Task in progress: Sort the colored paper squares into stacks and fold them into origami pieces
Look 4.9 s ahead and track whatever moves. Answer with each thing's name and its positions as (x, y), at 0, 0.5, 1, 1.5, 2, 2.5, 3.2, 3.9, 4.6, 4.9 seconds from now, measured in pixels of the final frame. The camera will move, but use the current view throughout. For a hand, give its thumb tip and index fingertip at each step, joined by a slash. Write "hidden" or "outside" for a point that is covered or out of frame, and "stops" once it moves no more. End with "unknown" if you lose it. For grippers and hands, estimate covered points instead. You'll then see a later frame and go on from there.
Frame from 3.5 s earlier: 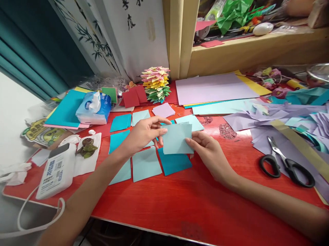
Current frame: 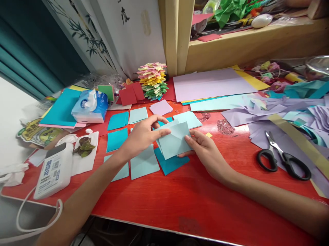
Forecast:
light blue creased paper squares: (175, 139) (176, 136) (174, 135) (171, 134) (171, 133) (171, 138) (178, 138) (175, 154) (177, 164) (178, 145)
teal paper squares: (172, 163) (172, 163) (172, 163) (172, 163) (172, 163) (172, 163) (172, 163) (175, 153) (178, 144) (181, 134)
left hand: (171, 130)/(168, 124) (170, 128)/(164, 126) (161, 125)/(163, 121) (163, 126)/(164, 120) (164, 125)/(166, 113) (168, 127)/(170, 116) (177, 136)/(178, 121) (172, 144)/(174, 139) (175, 151)/(175, 143) (175, 140)/(182, 127)
right hand: (186, 135)/(181, 138) (189, 133)/(192, 140) (190, 131)/(184, 127) (189, 132)/(191, 138) (186, 133)/(190, 139) (185, 137)/(177, 129) (185, 140)/(183, 135) (186, 142)/(181, 137) (179, 144)/(181, 129) (183, 142)/(184, 127)

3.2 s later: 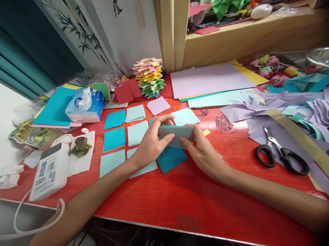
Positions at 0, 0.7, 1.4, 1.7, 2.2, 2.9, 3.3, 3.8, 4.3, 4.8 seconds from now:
light blue creased paper squares: (175, 136) (172, 153) (175, 162) (175, 143) (169, 147) (167, 150) (165, 143) (173, 153) hidden hidden
teal paper squares: (171, 159) (173, 150) (175, 142) (177, 132) (175, 131) (166, 138) (163, 122) (169, 139) (175, 135) (176, 135)
left hand: (174, 134)/(175, 118) (169, 142)/(171, 137) (172, 149)/(172, 141) (171, 138)/(178, 124) (174, 131)/(173, 136) (172, 132)/(170, 140) (151, 115)/(153, 116) (167, 132)/(167, 128) (172, 132)/(171, 124) (170, 135)/(177, 125)
right hand: (182, 137)/(180, 132) (183, 140)/(178, 134) (176, 142)/(178, 126) (180, 140)/(181, 125) (182, 140)/(180, 143) (181, 142)/(179, 145) (177, 144)/(173, 144) (182, 135)/(180, 142) (183, 137)/(183, 131) (183, 137)/(184, 132)

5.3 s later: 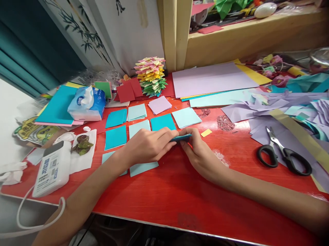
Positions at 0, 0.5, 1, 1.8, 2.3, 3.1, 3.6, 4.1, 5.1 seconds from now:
teal paper squares: (180, 137) (170, 140) (167, 149) stops
stack of light blue and teal squares: (111, 160) (111, 160) (111, 160) (111, 160) (111, 160) (111, 160) (111, 160) (111, 160) (97, 168)
left hand: (172, 144)/(176, 135) (167, 133)/(168, 133) (141, 140)/(146, 126) (146, 139)/(149, 120) (145, 139)/(148, 123) (122, 175)/(123, 150) (118, 173)/(121, 152) (120, 183)/(121, 158) (96, 166)/(95, 149)
right hand: (183, 142)/(181, 139) (184, 139)/(180, 141) (183, 148)/(174, 131) (181, 148)/(170, 143) (181, 149)/(171, 141) (177, 150)/(172, 140) stops

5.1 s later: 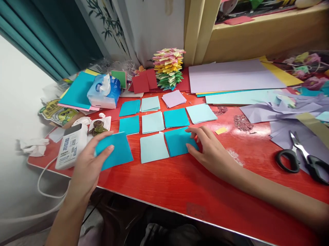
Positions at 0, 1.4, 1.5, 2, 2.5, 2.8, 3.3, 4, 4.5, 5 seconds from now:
stack of light blue and teal squares: (114, 150) (123, 153) stops
left hand: (112, 149)/(112, 133) (152, 162)/(156, 150) (152, 162)/(155, 152) (111, 106)/(121, 101) (153, 108)/(154, 104) (154, 108)/(153, 102) (154, 106)/(155, 101) (151, 104)/(154, 96) (155, 106)/(155, 99) (146, 101)/(157, 93)
right hand: (189, 145)/(186, 134) (185, 153)/(180, 147) (183, 160)/(179, 159) (184, 171)/(188, 179) (184, 175)/(189, 181) (183, 174)/(189, 181) (179, 169)/(182, 174) (158, 98)/(158, 101) (160, 104)/(159, 101) (160, 104)/(159, 101)

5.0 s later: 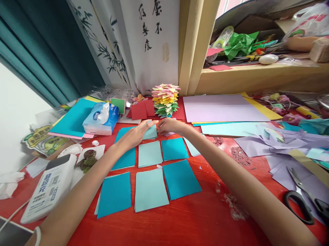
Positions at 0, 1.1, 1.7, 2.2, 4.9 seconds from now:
bunch of light blue paper squares: (150, 131) (148, 127) (150, 125) stops
left hand: (145, 130)/(156, 123) (147, 125)/(145, 130) (153, 133)/(152, 128) (152, 133)/(151, 128) (149, 131)/(151, 127)

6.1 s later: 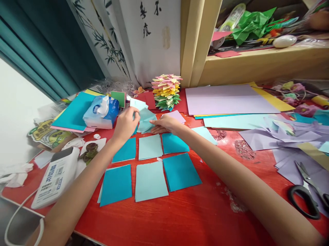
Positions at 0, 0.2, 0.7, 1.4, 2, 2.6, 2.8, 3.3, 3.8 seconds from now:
bunch of light blue paper squares: (139, 107) (134, 109) (139, 103) (141, 102) (140, 101) (149, 102) (183, 111) (225, 162) (292, 141)
left hand: (137, 114)/(140, 114) (125, 109)/(128, 108) (131, 105)/(122, 90) (126, 104)/(126, 107) (129, 104)/(128, 108) (148, 111)/(143, 111) (172, 122)/(167, 124) (215, 167)/(224, 145) (222, 164)/(225, 155)
right hand: (147, 122)/(153, 126) (148, 121)/(155, 121) (143, 105)/(145, 107) (147, 104)/(152, 107) (149, 101)/(147, 104) (153, 104)/(151, 104) (187, 116)/(181, 115) (233, 166)/(235, 161) (307, 146)/(297, 134)

